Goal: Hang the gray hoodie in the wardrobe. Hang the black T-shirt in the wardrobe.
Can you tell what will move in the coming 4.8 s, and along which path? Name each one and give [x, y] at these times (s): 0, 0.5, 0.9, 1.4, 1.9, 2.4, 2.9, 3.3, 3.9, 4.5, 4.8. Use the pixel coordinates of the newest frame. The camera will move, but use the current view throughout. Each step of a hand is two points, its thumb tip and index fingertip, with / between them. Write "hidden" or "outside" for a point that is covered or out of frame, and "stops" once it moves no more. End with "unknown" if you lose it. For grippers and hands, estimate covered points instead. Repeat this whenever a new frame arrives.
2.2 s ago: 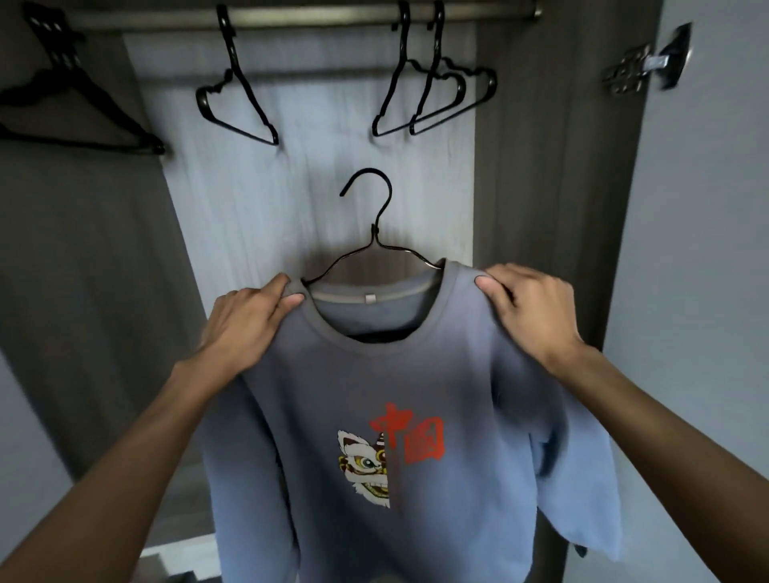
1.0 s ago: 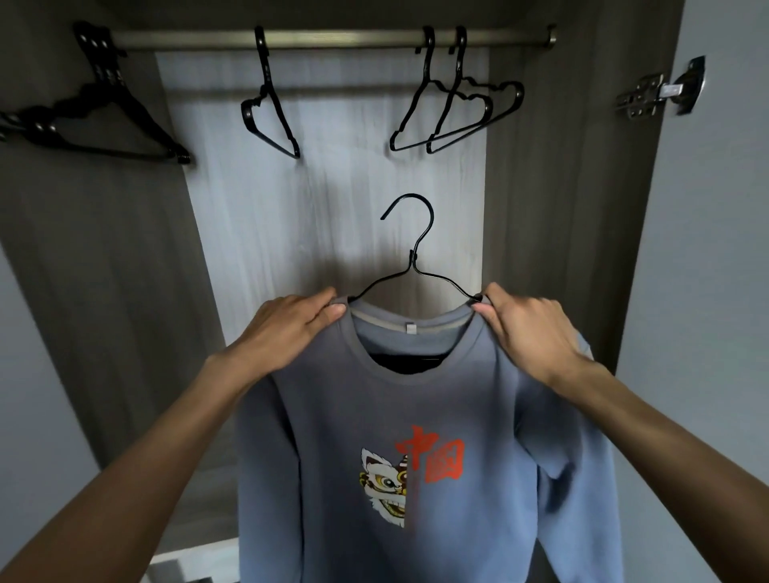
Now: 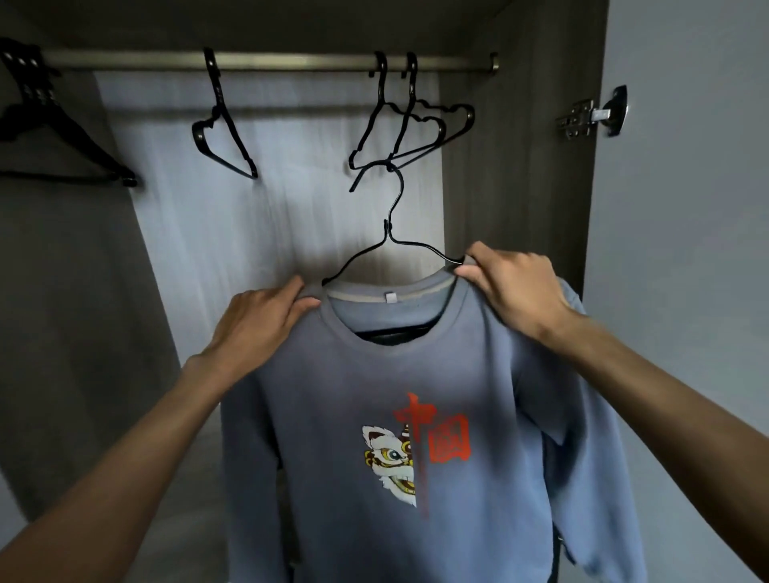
gray-blue printed sweatshirt: [411, 439] [410, 386] [483, 327] [583, 287] [592, 242] [514, 206] [489, 203] [496, 215] [490, 232] [478, 249] [478, 249]
black wire hanger: [388, 240] [415, 181] [495, 89] [559, 39] [545, 52] [486, 62] [470, 80] [475, 101] [473, 106] [473, 113] [473, 113]
left hand: [314, 299]/[293, 299] [336, 221]/[322, 237] [406, 172]/[399, 161] [465, 203]/[463, 188] [496, 213]/[492, 192] [479, 204]/[472, 181] [470, 205]/[463, 185] [481, 209]/[475, 188] [478, 226]/[476, 216] [501, 263]/[496, 261] [621, 391]/[610, 385]
right hand: [456, 266]/[472, 269] [518, 227]/[554, 243] [620, 120]/[662, 136] [695, 10]/[750, 10] [616, 17]/[632, 15] [534, 40]/[546, 42] [514, 68]/[522, 70] [524, 92]/[523, 98] [515, 124]/[527, 102] [554, 242]/[550, 225] [679, 410]/[679, 409]

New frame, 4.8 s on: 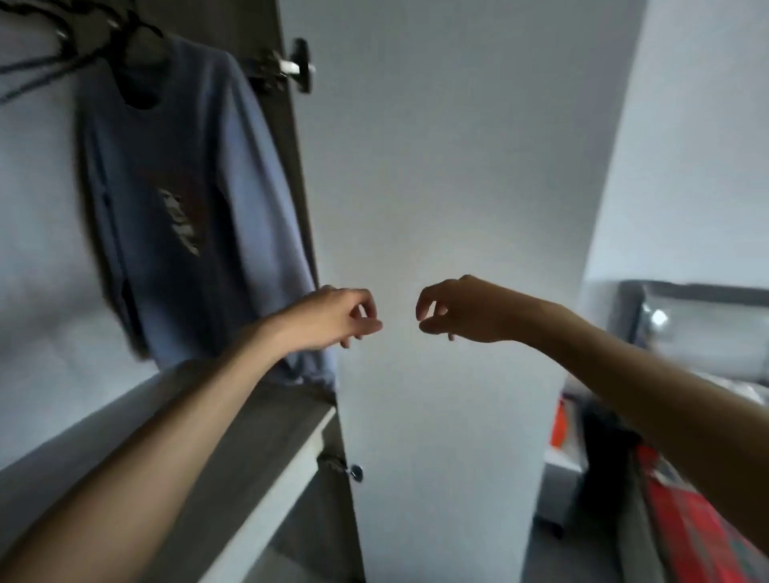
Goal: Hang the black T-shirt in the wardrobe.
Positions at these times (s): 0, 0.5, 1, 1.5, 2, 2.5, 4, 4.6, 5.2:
black printed T-shirt: hidden hidden hidden outside hidden outside [62, 468] outside outside
left hand: [382, 327]/[372, 326] outside outside outside outside outside outside outside outside
right hand: [423, 326]/[421, 325] outside unknown

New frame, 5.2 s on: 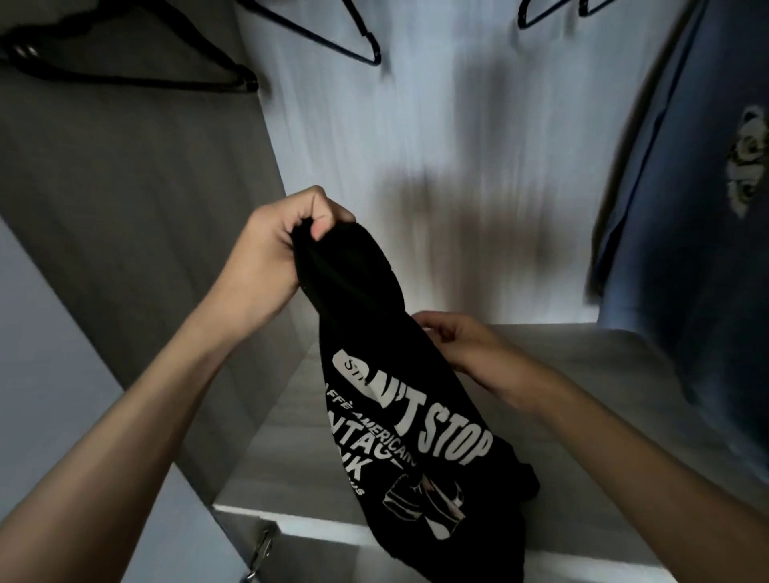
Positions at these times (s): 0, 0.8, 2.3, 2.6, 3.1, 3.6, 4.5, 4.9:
black printed T-shirt: [408, 421] outside outside outside outside outside outside outside
left hand: [325, 259]/[320, 243] [180, 449]/[181, 439] [225, 373]/[230, 424] [231, 408]/[249, 425] outside outside outside/[236, 544] outside
right hand: [407, 346]/[389, 331] [298, 349]/[336, 405] [555, 529]/[502, 529] [446, 553]/[410, 479] [335, 507]/[348, 553] outside [568, 517]/[555, 534] [559, 451]/[548, 470]

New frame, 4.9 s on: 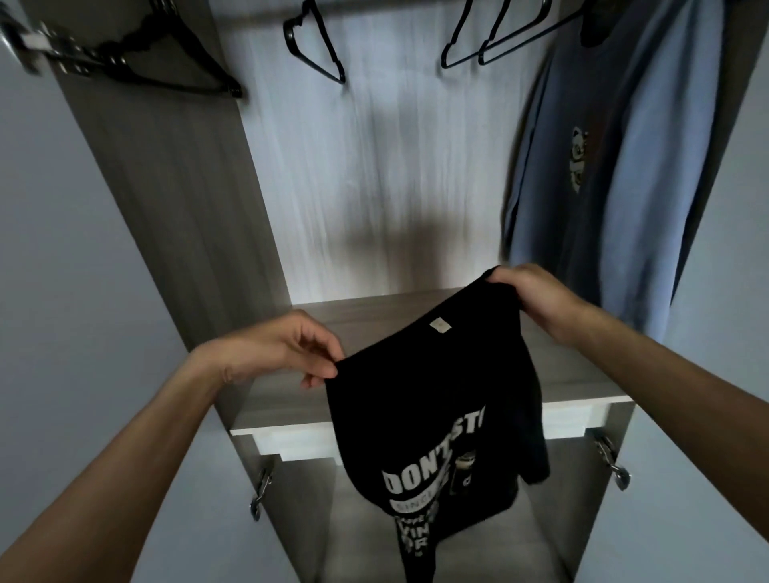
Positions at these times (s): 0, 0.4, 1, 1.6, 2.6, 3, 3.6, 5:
black printed T-shirt: [433, 427] [433, 397] [364, 406] [374, 380] [305, 362] [307, 389] [338, 420] [355, 374]
left hand: [333, 374]/[339, 375] [310, 290]/[307, 299] [296, 261]/[287, 260] [276, 201]/[268, 203] [348, 182]/[336, 189] [342, 217]/[329, 221] [307, 260]/[298, 266] [264, 248]/[266, 255]
right hand: [482, 278]/[478, 291] [531, 292]/[497, 288] [491, 320]/[499, 312] [450, 332]/[444, 319] [363, 305]/[373, 312] [349, 286]/[353, 300] [474, 321]/[463, 331] [501, 238]/[493, 251]

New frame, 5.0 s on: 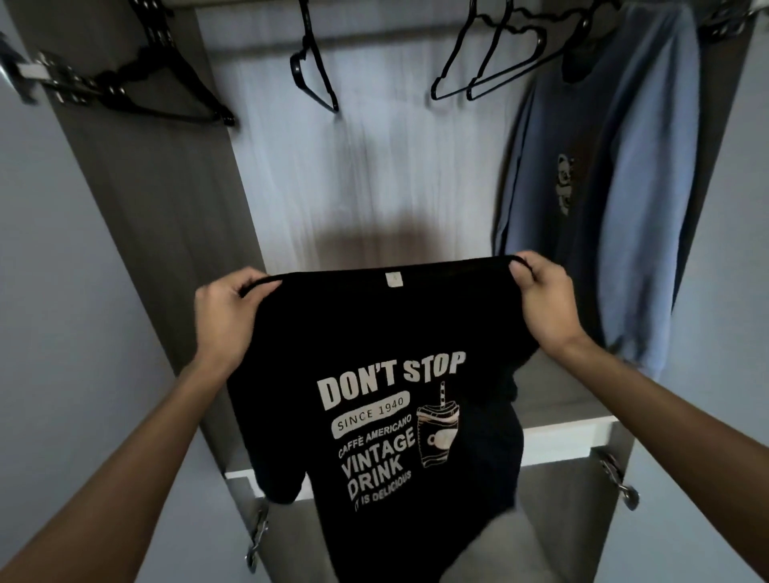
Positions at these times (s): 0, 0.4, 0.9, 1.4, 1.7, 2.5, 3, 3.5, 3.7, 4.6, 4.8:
black printed T-shirt: [396, 415] [382, 355] [417, 342] [422, 417] [421, 425] stops
black wire hanger: [517, 42] [517, 42] [517, 42] [517, 42] [517, 42] [517, 42] [533, 29] [519, 28] [524, 5] [448, 287] [423, 289]
left hand: [273, 279]/[275, 286] [242, 203]/[239, 227] [340, 239]/[330, 250] [364, 338]/[360, 341] [388, 309]/[384, 304] [462, 132]/[458, 141] [469, 112]/[465, 119] [469, 117]/[464, 124] [462, 124]/[458, 132] [420, 302]/[399, 271] [386, 293]/[370, 293]
right hand: [514, 263]/[507, 276] [505, 189]/[514, 207] [466, 232]/[468, 233] [461, 332]/[461, 333] [456, 300]/[450, 295] [519, 114]/[532, 101] [554, 26]/[568, 23] [534, 36]/[530, 42] [534, 23]/[540, 21] [494, 319]/[484, 316] [475, 315]/[462, 316]

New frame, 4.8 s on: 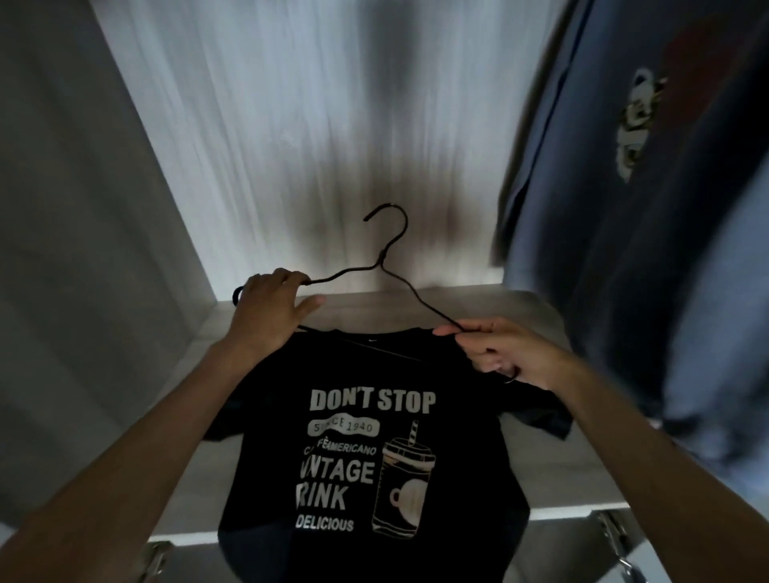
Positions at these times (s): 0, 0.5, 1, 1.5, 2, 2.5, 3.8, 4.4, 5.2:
black printed T-shirt: [373, 457] [373, 457] [379, 441] [380, 443] [378, 432] [379, 413] [368, 415] [365, 401] [361, 411]
black wire hanger: [380, 288] [416, 311] [456, 307] [457, 306] [445, 301] [402, 268] [310, 288] [298, 297] [334, 285]
left hand: [321, 291]/[302, 283] [351, 305]/[350, 301] [347, 331]/[337, 338] [335, 329]/[328, 335] [326, 322]/[333, 325] [323, 300]/[341, 296] [304, 266]/[314, 285] [300, 274]/[300, 291] [334, 272]/[336, 286]
right hand: [455, 344]/[435, 338] [416, 287]/[412, 306] [459, 292]/[456, 310] [453, 284]/[460, 310] [438, 275]/[440, 295] [390, 244]/[408, 263] [383, 342]/[360, 328] [433, 304]/[427, 302] [388, 317]/[396, 321]

